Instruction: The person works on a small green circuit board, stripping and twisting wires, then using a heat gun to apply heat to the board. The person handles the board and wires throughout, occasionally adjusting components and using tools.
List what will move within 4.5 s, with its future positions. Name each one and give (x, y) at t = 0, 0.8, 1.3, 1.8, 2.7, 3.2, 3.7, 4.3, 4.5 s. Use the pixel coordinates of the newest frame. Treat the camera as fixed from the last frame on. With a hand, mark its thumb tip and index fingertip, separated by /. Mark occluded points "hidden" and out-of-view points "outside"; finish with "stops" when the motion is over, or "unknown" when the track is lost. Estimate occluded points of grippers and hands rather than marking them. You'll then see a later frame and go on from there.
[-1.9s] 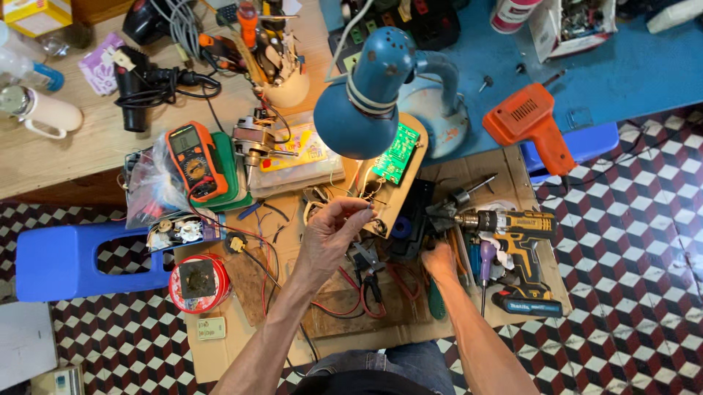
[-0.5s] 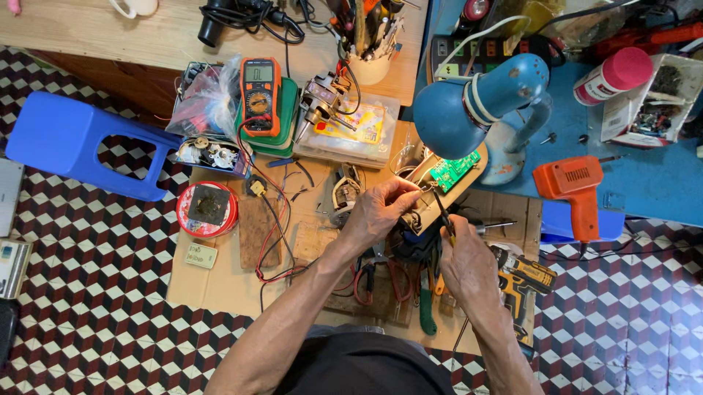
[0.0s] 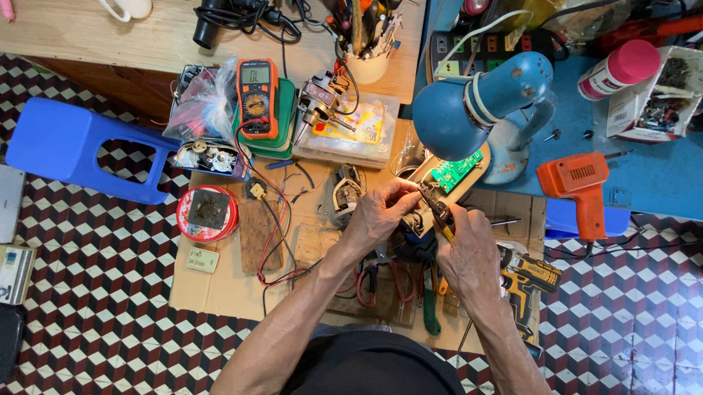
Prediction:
yellow-handled pliers: (439, 214) (442, 215) (442, 215) (445, 224) (438, 274) (429, 281) stops
left hand: (416, 195)/(419, 193) (421, 197)/(424, 193) (424, 197)/(426, 196) (433, 203)/(433, 203) (424, 192)/(425, 195) (424, 200)/(421, 184) (425, 192)/(427, 184) (437, 187)/(446, 193) (447, 188)/(449, 193)
right hand: (437, 226)/(447, 210) (440, 220)/(451, 225) (440, 229)/(458, 229) (444, 230)/(458, 239) (433, 281)/(445, 286) (466, 257)/(468, 254) (447, 266)/(445, 263) (463, 195)/(463, 182) (456, 188)/(452, 187)

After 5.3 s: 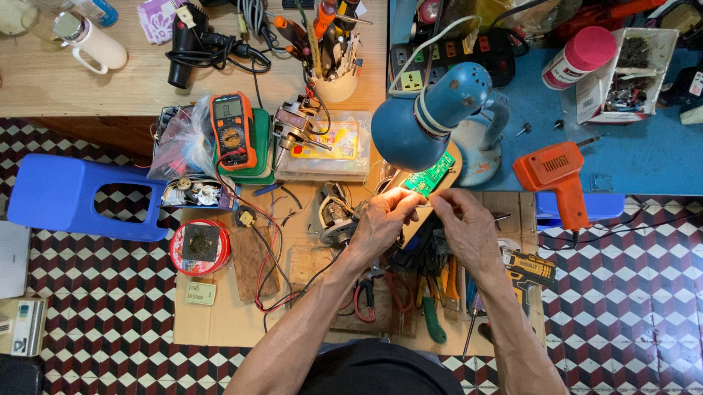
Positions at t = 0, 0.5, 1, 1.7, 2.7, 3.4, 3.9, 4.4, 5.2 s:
left hand: (416, 199)/(422, 206) (421, 201)/(426, 213) (420, 199)/(420, 198) (418, 189)/(420, 191) (417, 197)/(420, 187) (416, 197)/(420, 188) (419, 194)/(417, 193) (417, 190)/(415, 190) (402, 205)/(407, 198)
right hand: (436, 200)/(437, 199) (436, 206)/(437, 185) (436, 199)/(435, 198) (431, 195)/(430, 179) (433, 195)/(430, 180) (434, 194)/(435, 176) (434, 193)/(435, 187) (433, 193)/(432, 187) (440, 199)/(434, 201)

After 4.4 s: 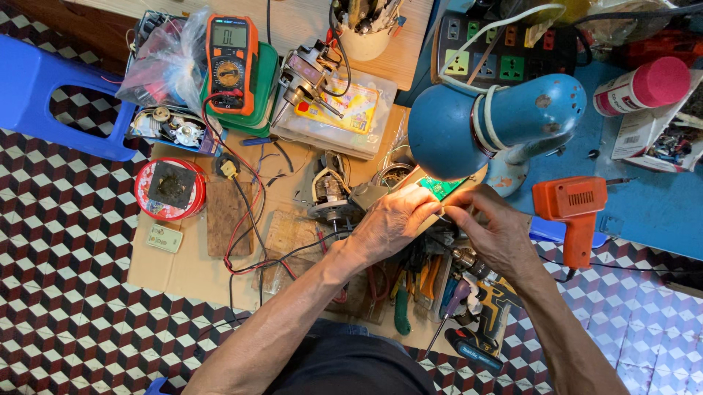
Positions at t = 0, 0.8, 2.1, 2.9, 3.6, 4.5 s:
left hand: (436, 208)/(433, 206) (415, 220)/(421, 211) (433, 215)/(431, 221) (415, 218)/(410, 215) (422, 213)/(417, 209) (409, 204)/(405, 198)
right hand: (450, 212)/(449, 204) (458, 224)/(449, 221) (429, 223)/(437, 210) (427, 226)/(434, 224) (424, 224)/(431, 224) (428, 229)/(431, 228)

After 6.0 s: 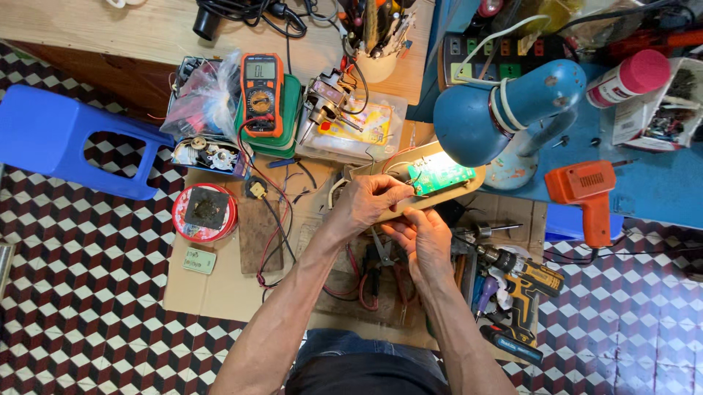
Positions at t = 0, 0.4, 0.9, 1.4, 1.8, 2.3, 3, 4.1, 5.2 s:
beige appliance housing with green circuit board and wires: (428, 180) (422, 190) (447, 187) (451, 186) (460, 188) (461, 189) (460, 188) (471, 180) (476, 184)
left hand: (409, 190)/(409, 196) (395, 193)/(387, 192) (425, 189)/(417, 195) (414, 176)/(408, 180) (428, 179)/(423, 187) (432, 179)/(426, 187) (428, 180)/(425, 187) (425, 173)/(426, 184) (437, 197)/(436, 193)
right hand: (412, 207)/(406, 202) (399, 219)/(396, 209) (432, 214)/(422, 205) (437, 214)/(423, 210) (446, 217)/(436, 216) (451, 217)/(439, 216) (460, 199)/(490, 173) (489, 194)/(483, 154) (490, 196)/(486, 159)

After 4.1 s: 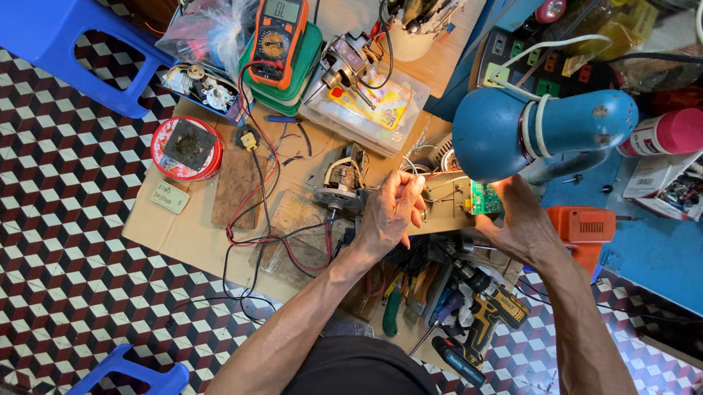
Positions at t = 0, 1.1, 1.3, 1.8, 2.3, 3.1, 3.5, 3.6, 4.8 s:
beige appliance housing with green circuit board and wires: (467, 201) (471, 206) (454, 210) (449, 208) (462, 208) (461, 215) (464, 219) (464, 218) (458, 209)
left hand: (421, 181)/(419, 191) (426, 209)/(426, 203) (426, 197)/(423, 194) (426, 207)/(424, 203) (432, 216)/(429, 210) (400, 208)/(408, 197) (400, 210)/(408, 200) (398, 209)/(405, 201) (397, 201)/(404, 194)
right hand: (481, 219)/(488, 176) (481, 222)/(490, 182) (472, 226)/(471, 186) (463, 229)/(474, 190) (461, 232)/(454, 213) (473, 237)/(469, 236) (494, 258)/(489, 256) (501, 258)/(496, 256) (419, 215)/(426, 219)

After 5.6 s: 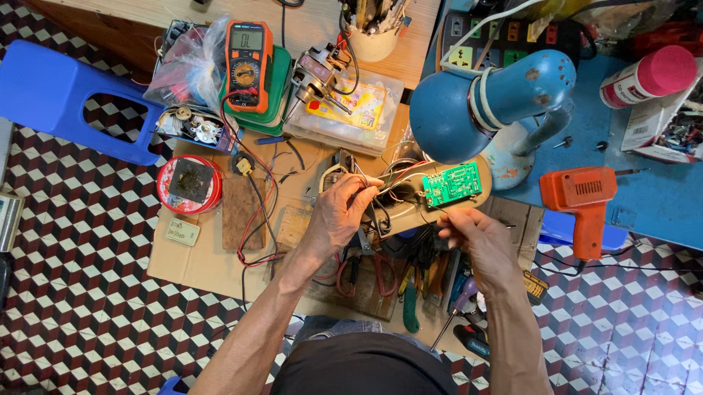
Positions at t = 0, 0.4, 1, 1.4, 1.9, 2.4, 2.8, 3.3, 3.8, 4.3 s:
left hand: (372, 189)/(379, 184) (373, 189)/(378, 183) (373, 191)/(379, 185) (376, 194)/(384, 187) (372, 196)/(381, 187) (372, 197)/(381, 189) (367, 190)/(376, 182) (353, 189)/(362, 180) (383, 209)/(388, 201) (383, 258)/(392, 226)
right hand: (454, 212)/(443, 219) (466, 211)/(449, 218) (466, 212)/(449, 219) (460, 207)/(444, 220) (445, 217)/(442, 216) (417, 222)/(426, 224) (436, 226)/(437, 226) (444, 220)/(445, 220) (443, 217)/(441, 217) (436, 230)/(430, 230)

